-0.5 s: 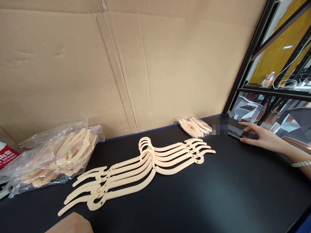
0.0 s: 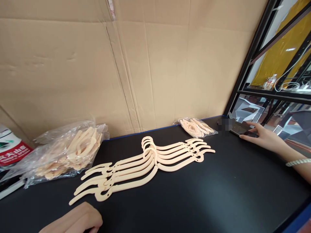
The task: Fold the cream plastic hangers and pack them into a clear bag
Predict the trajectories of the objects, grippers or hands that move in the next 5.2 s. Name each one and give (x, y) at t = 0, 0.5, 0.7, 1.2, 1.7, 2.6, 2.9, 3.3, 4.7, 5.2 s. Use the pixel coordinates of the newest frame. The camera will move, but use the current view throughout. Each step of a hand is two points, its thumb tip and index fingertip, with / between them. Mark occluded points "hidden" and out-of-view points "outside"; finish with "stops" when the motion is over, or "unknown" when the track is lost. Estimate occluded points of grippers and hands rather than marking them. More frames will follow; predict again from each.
cream folding plastic hanger: (157, 165) (157, 165) (157, 165) (158, 166) (158, 160) (154, 152) (153, 154) (153, 154) (154, 156) (152, 149)
cream folding plastic hanger: (155, 160) (155, 160) (155, 160) (157, 161) (157, 156) (154, 149) (153, 151) stops
cream folding plastic hanger: (155, 155) (155, 155) (155, 155) (156, 157) (156, 152) (153, 145) (152, 147) stops
cream folding plastic hanger: (153, 151) (153, 151) (153, 151) (154, 154) (155, 148) (152, 143) (151, 143) stops
cream folding plastic hanger: (152, 148) (152, 148) (152, 148) (153, 151) (154, 145) (151, 140) (150, 141) stops
right hand: (240, 134)/(246, 123) (243, 129)/(246, 123) (232, 132)/(232, 125) (167, 167)/(164, 145) (157, 165)/(162, 142) (152, 157)/(157, 139) (166, 151)/(164, 143) (179, 155)/(174, 155) (179, 159)/(181, 163) (185, 155)/(181, 151)

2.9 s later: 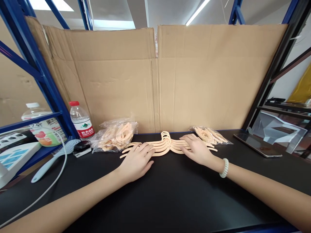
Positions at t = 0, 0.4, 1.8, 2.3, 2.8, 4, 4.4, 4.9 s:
cream folding plastic hanger: (170, 149) (170, 149) (170, 151) (170, 143) (169, 144) (166, 157) (165, 177) (166, 181)
left hand: (152, 160)/(156, 151) (143, 164)/(147, 160) (141, 162)/(142, 163) (139, 156)/(143, 153) (139, 155)/(142, 151) (139, 152)/(142, 147) (148, 151)/(149, 148) (159, 156)/(157, 150)
right hand: (181, 146)/(180, 141) (192, 152)/(187, 152) (191, 155)/(193, 160) (196, 150)/(194, 148) (195, 150)/(193, 148) (193, 150)/(186, 146) (181, 152)/(176, 145) (165, 166)/(170, 173)

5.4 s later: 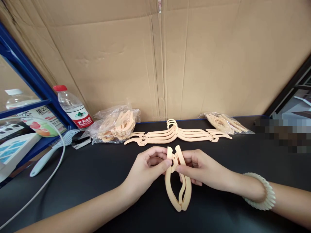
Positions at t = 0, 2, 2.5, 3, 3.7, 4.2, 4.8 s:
cream folding plastic hanger: (179, 183) (166, 169) stops
left hand: (175, 161)/(172, 156) (160, 176)/(163, 156) (156, 163)/(160, 152) (149, 154)/(152, 149) (147, 150)/(150, 140) (148, 148)/(150, 141) (144, 140)/(146, 137)

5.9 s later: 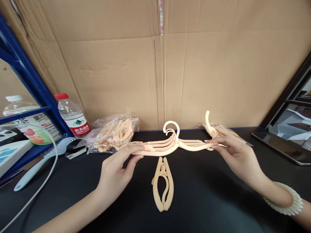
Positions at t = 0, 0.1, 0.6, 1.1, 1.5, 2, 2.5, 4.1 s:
cream folding plastic hanger: (163, 185) (163, 185) (163, 185) (163, 185) (163, 185) (163, 185) (163, 185) (163, 169)
cream folding plastic hanger: (178, 144) (177, 143) (180, 156) (185, 198) (189, 194) (190, 213) (201, 189) (182, 178)
left hand: (140, 154)/(144, 151) (141, 154)/(144, 147) (144, 148)/(143, 140) (170, 171)/(168, 160) (173, 176)/(169, 173) (180, 185)/(174, 183) (163, 195)/(171, 177) outside/(176, 181)
right hand: (214, 144)/(210, 144) (213, 145)/(211, 140) (214, 141)/(207, 137) (185, 186)/(177, 177) (185, 180)/(192, 190) (186, 199)/(185, 212) (193, 172)/(210, 184) (183, 205)/(174, 171)

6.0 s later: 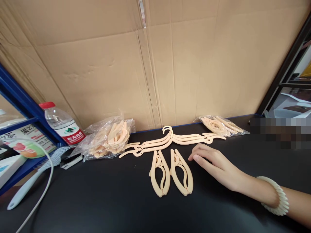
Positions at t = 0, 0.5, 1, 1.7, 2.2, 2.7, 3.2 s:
right hand: (193, 155)/(190, 164) (193, 155)/(192, 164) (203, 140)/(200, 141) (200, 142)/(198, 142) (201, 140)/(200, 144) (215, 134)/(209, 134) (210, 138)/(206, 139)

